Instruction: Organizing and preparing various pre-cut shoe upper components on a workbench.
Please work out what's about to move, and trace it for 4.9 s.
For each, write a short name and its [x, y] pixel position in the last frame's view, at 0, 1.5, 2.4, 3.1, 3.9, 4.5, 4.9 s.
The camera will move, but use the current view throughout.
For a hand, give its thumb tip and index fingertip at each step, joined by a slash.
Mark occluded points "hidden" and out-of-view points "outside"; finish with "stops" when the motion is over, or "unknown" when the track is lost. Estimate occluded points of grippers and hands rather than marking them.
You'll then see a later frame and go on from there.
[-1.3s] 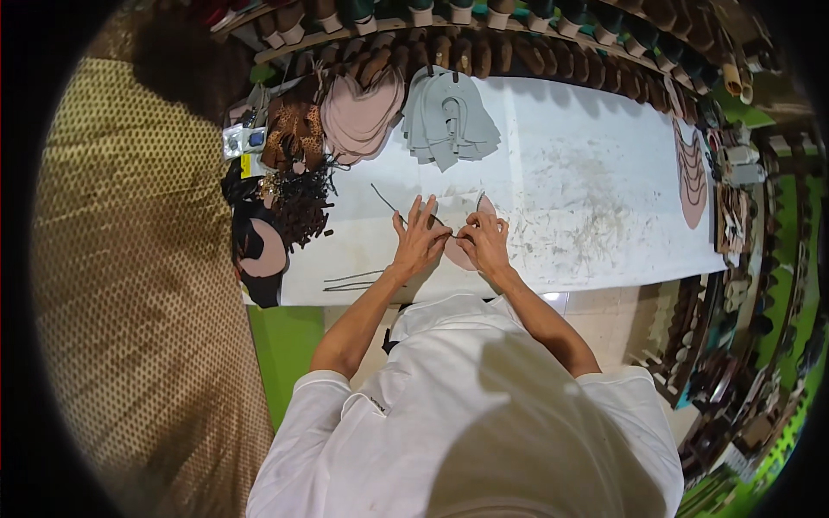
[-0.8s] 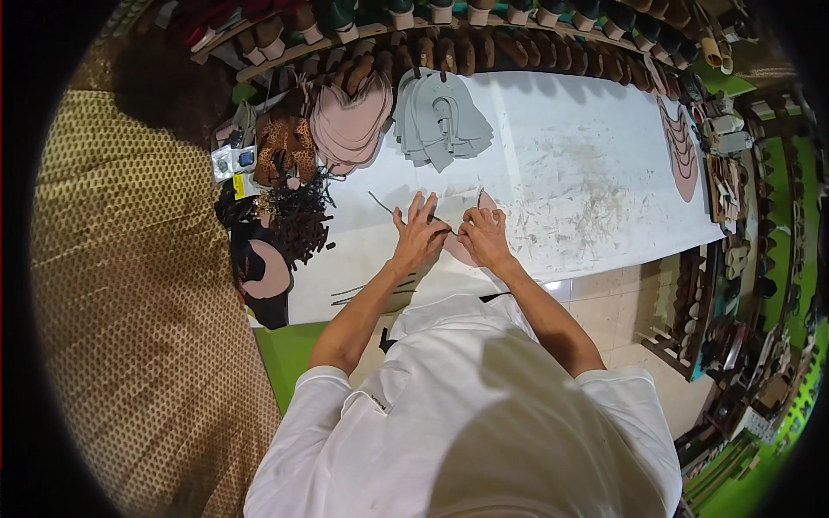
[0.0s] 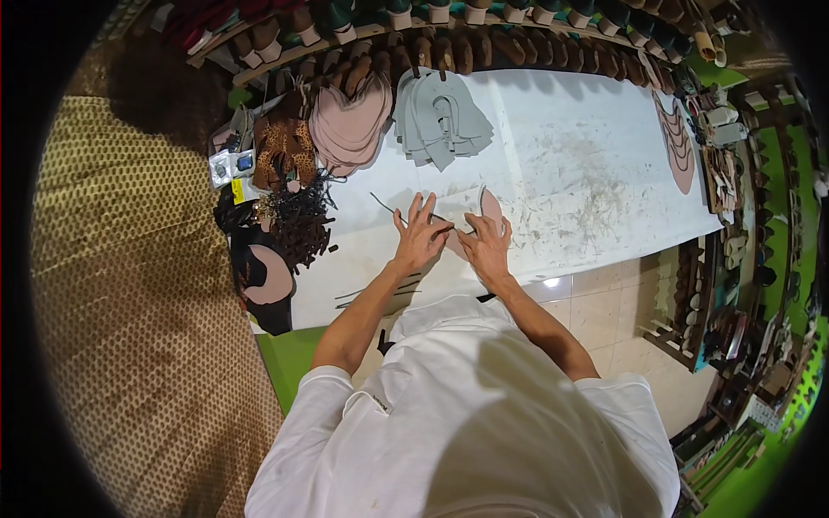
pink shoe upper with black trim: [460, 246] [463, 246] [471, 245] [473, 245] [523, 244] [635, 259] [676, 230]
left hand: [445, 237]/[450, 229] [439, 233]/[439, 216] [441, 230]/[430, 209] [445, 242]/[439, 246] [491, 250]/[483, 252] [610, 256]/[598, 256] [654, 218]/[644, 215]
right hand: [463, 241]/[460, 233] [458, 240]/[447, 224] [492, 220]/[502, 209] [495, 216]/[498, 216] [541, 216]/[539, 212] [646, 237]/[645, 233] [685, 214]/[685, 213]

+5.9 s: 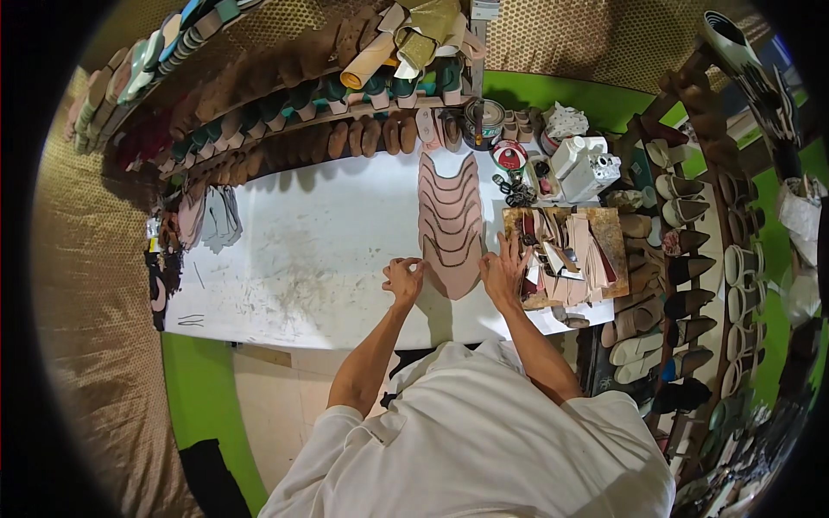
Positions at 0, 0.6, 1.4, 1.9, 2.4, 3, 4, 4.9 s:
pink U-shaped shoe upper: hidden hidden hidden hidden hidden [197, 221] [188, 217] [233, 302]
left hand: [425, 264]/[422, 264] [427, 264]/[420, 264] [334, 313]/[325, 308] [256, 353]/[249, 349] [218, 341]/[212, 336] [189, 316]/[185, 310] [209, 239]/[210, 225] [201, 303]/[197, 291]
right hand: [481, 262]/[486, 262] [483, 262]/[489, 260] [370, 293]/[372, 288] [279, 323]/[282, 317] [220, 285]/[222, 280] [203, 227]/[204, 222] [185, 190]/[188, 184] [238, 316]/[237, 312]

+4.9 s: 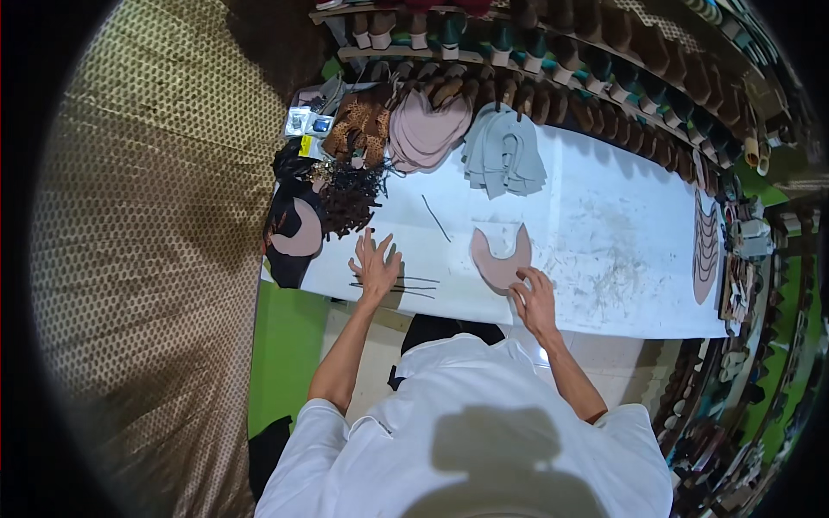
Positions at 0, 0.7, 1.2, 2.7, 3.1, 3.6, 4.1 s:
thin black trim strip: [404, 277] [406, 279] [448, 277] [514, 276] [514, 273] stops
left hand: [399, 259]/[391, 238] [415, 280]/[413, 269] [443, 288]/[442, 279] [460, 264]/[473, 248] [460, 265]/[473, 251] unknown
right hand: [513, 293]/[515, 287] [444, 285]/[444, 281] [461, 281]/[464, 275] [480, 275]/[483, 272] [488, 258]/[491, 256] [483, 248]/[486, 245] [483, 249]/[486, 244]

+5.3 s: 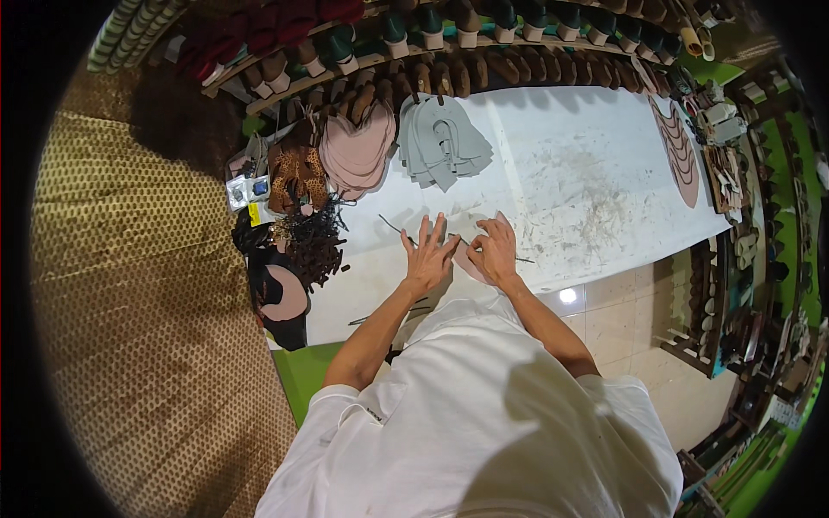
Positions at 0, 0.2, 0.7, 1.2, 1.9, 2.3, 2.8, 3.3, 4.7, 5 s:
left hand: [444, 258]/[458, 239] [446, 259]/[461, 238] [447, 260]/[461, 242] [453, 260]/[465, 240] [449, 262]/[465, 241] [450, 264]/[466, 241] [453, 263]/[466, 241] [452, 272]/[473, 247] [466, 273]/[474, 250] [466, 274]/[473, 254]
right hand: [472, 249]/[476, 249] [471, 250]/[475, 248] [471, 250]/[475, 248] [470, 254]/[474, 247] [479, 256]/[482, 254] [477, 259]/[479, 257] [476, 257]/[479, 256] [477, 256]/[479, 253] [494, 259]/[495, 256] [494, 257]/[496, 253]

